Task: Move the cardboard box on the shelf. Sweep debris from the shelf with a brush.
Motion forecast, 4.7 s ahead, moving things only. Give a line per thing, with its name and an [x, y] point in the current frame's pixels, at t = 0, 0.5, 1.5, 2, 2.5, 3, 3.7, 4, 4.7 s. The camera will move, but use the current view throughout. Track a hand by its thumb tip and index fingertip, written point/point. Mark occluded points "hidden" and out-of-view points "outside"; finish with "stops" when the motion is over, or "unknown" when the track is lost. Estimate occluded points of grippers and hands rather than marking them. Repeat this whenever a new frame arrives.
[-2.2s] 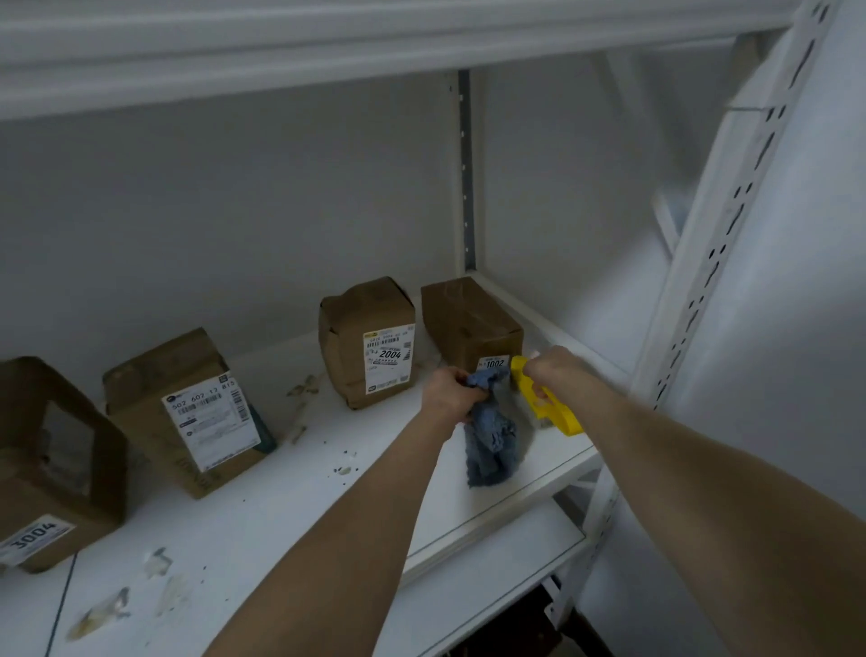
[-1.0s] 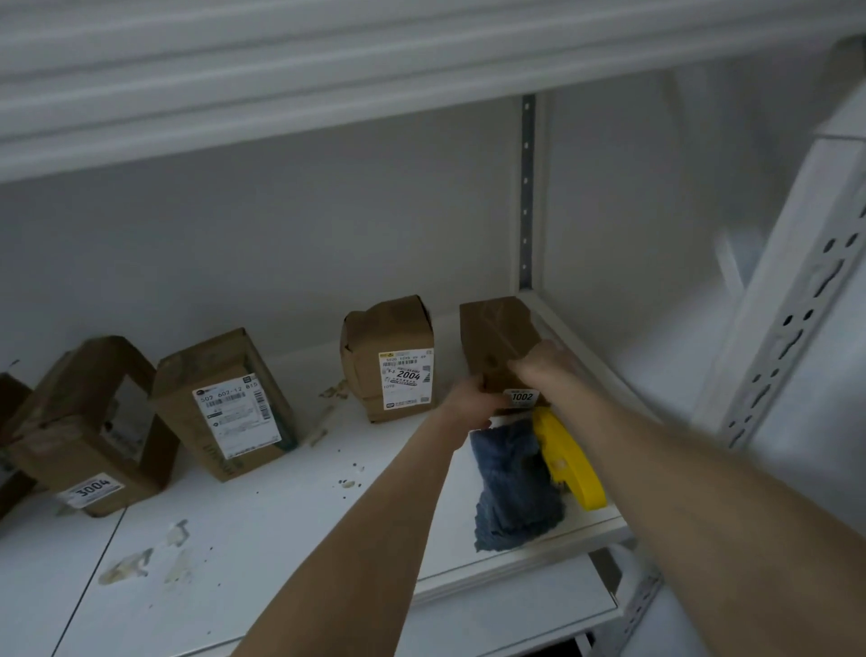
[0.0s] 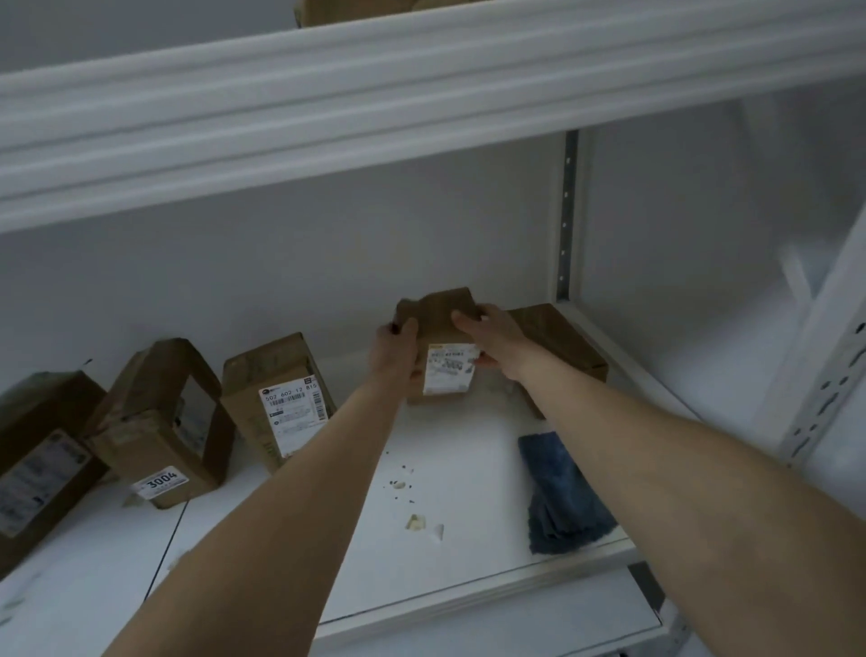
yellow scrub brush: [624, 466] [624, 466] [621, 464] [544, 455] [520, 390] [505, 374] [469, 383] [453, 399] [478, 349]
blue cloth: [564, 494] [564, 494] [571, 505] [503, 498] [618, 496] [601, 455] stops
crumpled cardboard box labeled 2004: [438, 344] [549, 293] [558, 318] stops
left hand: [417, 313]/[416, 328] [538, 322]/[524, 328] [594, 507]/[580, 451] [489, 468]/[489, 454] [596, 482]/[592, 443] [421, 416]/[432, 417] [407, 430]/[404, 414] [405, 423]/[404, 406] [404, 405]/[404, 385]
right hand: [450, 313]/[464, 314] [590, 322]/[604, 292] [600, 448]/[628, 430] [546, 452]/[546, 462] [512, 386]/[514, 375] [509, 380]/[513, 386] [463, 376]/[471, 389] [450, 391]/[458, 404] [476, 350]/[485, 342]

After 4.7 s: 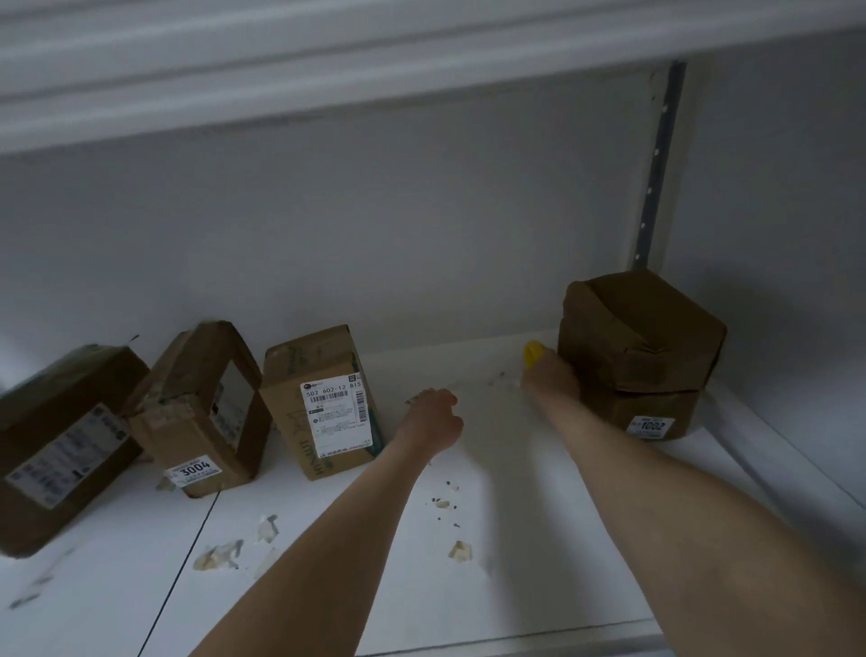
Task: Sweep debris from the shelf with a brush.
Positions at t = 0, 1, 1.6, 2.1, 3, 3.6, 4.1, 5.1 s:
yellow scrub brush: [536, 358] [468, 390] [461, 392] [447, 419] [473, 457] [527, 375] [462, 408] [530, 473]
left hand: [452, 414]/[451, 390] [437, 421]/[435, 397] [429, 420]/[425, 404] [430, 433]/[427, 412] [434, 464]/[432, 435] [441, 434]/[445, 407] [415, 452]/[416, 428] [401, 481]/[408, 458]
right hand: [535, 358]/[543, 350] [475, 375]/[474, 375] [465, 378]/[466, 378] [449, 406]/[444, 408] [475, 441]/[483, 446] [526, 367]/[538, 372] [463, 396]/[464, 406] [537, 473]/[548, 467]

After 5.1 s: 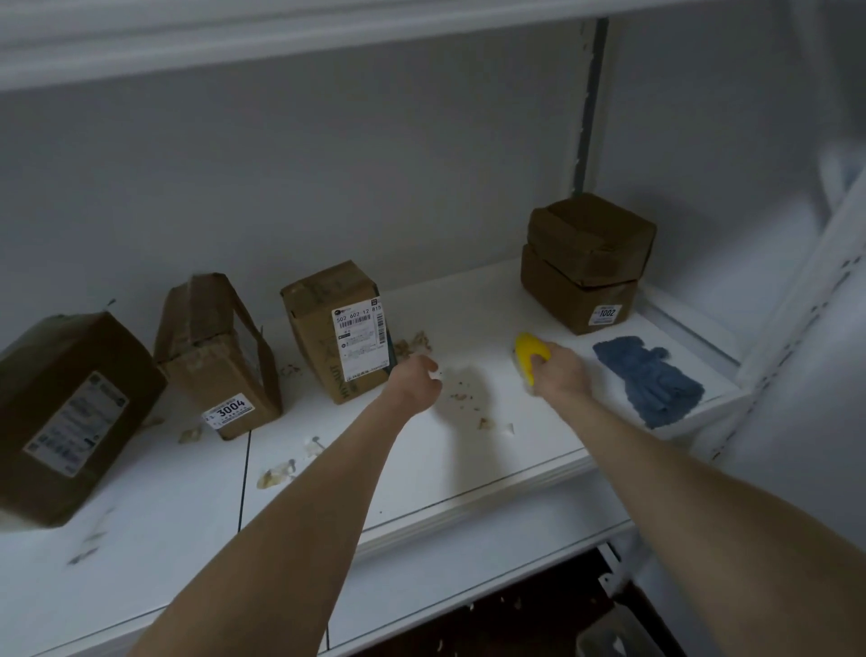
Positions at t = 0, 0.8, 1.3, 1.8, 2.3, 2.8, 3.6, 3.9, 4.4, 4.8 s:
yellow scrub brush: [530, 358] [522, 386] [512, 381] [523, 361] [478, 358] [461, 365] [445, 373] [479, 351] [492, 343] [510, 352]
left hand: [434, 379]/[431, 364] [440, 396]/[434, 382] [418, 401]/[412, 389] [419, 402]/[410, 384] [420, 394]/[412, 377] [419, 392]/[409, 375] [411, 396]/[403, 381] [425, 386]/[421, 369] [412, 384]/[408, 390] [286, 345]/[262, 340]
right hand: [538, 354]/[541, 352] [522, 388]/[532, 377] [513, 378]/[525, 372] [524, 357]/[531, 359] [482, 355]/[488, 353] [465, 359]/[469, 358] [446, 375]/[450, 371] [485, 349]/[495, 348] [499, 335]/[513, 321] [367, 285]/[395, 273]

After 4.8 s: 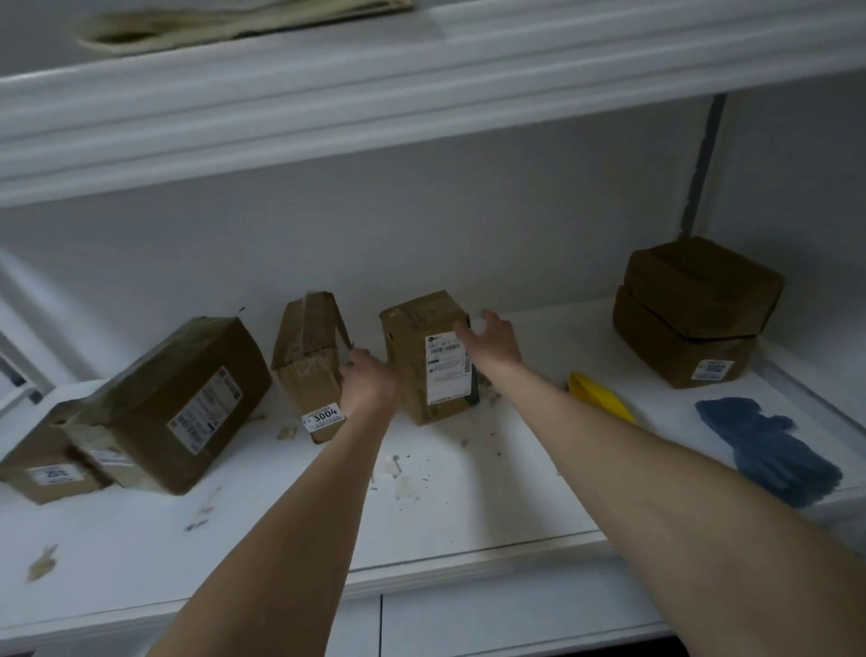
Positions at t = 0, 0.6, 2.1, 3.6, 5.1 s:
yellow scrub brush: [599, 398] hidden [553, 385] [516, 358] [467, 414]
upright cardboard box with white label and teal corner: [429, 356] [482, 294] [616, 322] stops
brown crumbs and debris: [487, 389] [487, 389] [487, 389] [487, 389] [453, 425]
left hand: [380, 364]/[359, 357] [472, 283]/[474, 285] [460, 403]/[471, 399] [415, 406]/[426, 399] [435, 413]/[443, 407]
right hand: [459, 316]/[486, 306] [515, 270]/[527, 263] [556, 402]/[555, 399] [519, 345]/[526, 359] [467, 402]/[466, 402]

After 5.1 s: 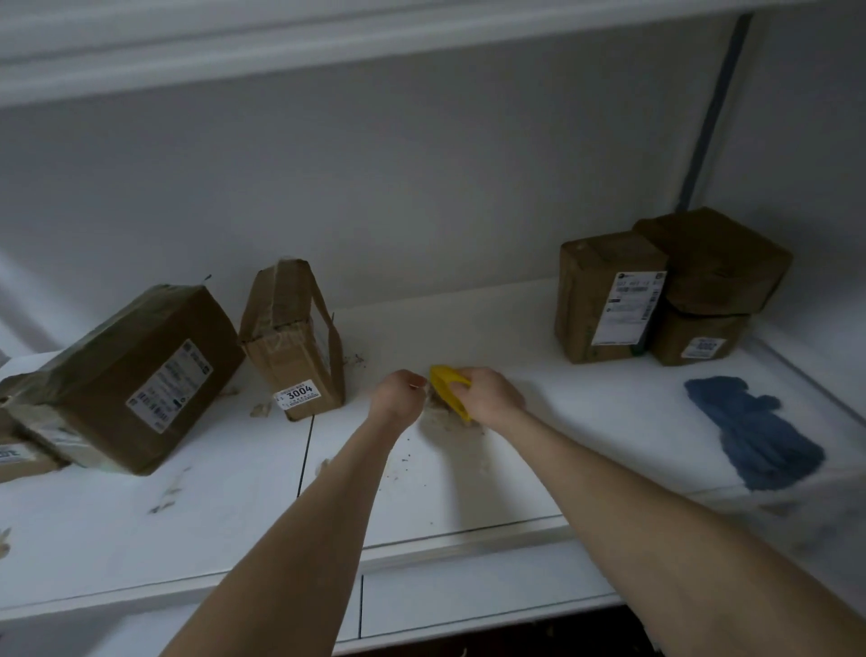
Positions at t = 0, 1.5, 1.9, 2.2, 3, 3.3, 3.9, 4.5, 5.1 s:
yellow scrub brush: [451, 393] [514, 420] [501, 399] [449, 412] [511, 402] stops
brown crumbs and debris: [436, 404] [431, 443] [431, 443] [431, 441] [412, 403] stops
left hand: [417, 391]/[426, 385] [423, 420]/[439, 424] [425, 412]/[435, 402] [425, 413]/[434, 403] [488, 420]/[490, 411] [499, 425]/[499, 424] [478, 429]/[487, 438] [462, 452]/[459, 444] [396, 408]/[399, 412]
right hand: [451, 380]/[450, 379] [524, 401]/[529, 408] [510, 385]/[514, 391] [461, 390]/[466, 394] [550, 439]/[571, 438] [557, 440]/[562, 429] [536, 450]/[536, 445] [469, 450]/[468, 443] [443, 443]/[445, 436]

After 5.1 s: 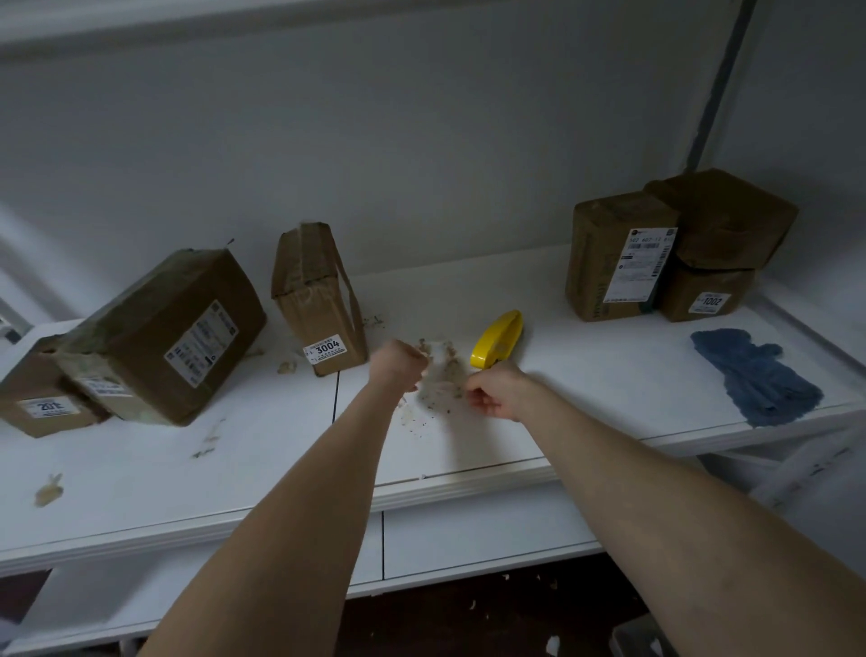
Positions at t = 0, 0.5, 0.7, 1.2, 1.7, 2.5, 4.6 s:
yellow scrub brush: [497, 340] [497, 340] [497, 340] [500, 330] [467, 328] hidden hidden
taped cardboard box labeled 3004: [319, 298] [319, 298] [319, 298] [319, 298] [319, 298] [313, 300] [542, 280]
left hand: [421, 359]/[423, 364] [395, 399]/[394, 398] [400, 400]/[393, 395] [389, 391]/[391, 389] [386, 361]/[404, 349] [331, 240]/[339, 224] unknown
right hand: [467, 390]/[469, 382] [483, 395]/[488, 388] [499, 363]/[518, 365] [478, 343]/[508, 323] [467, 312]/[476, 322] [377, 273]/[400, 269] unknown

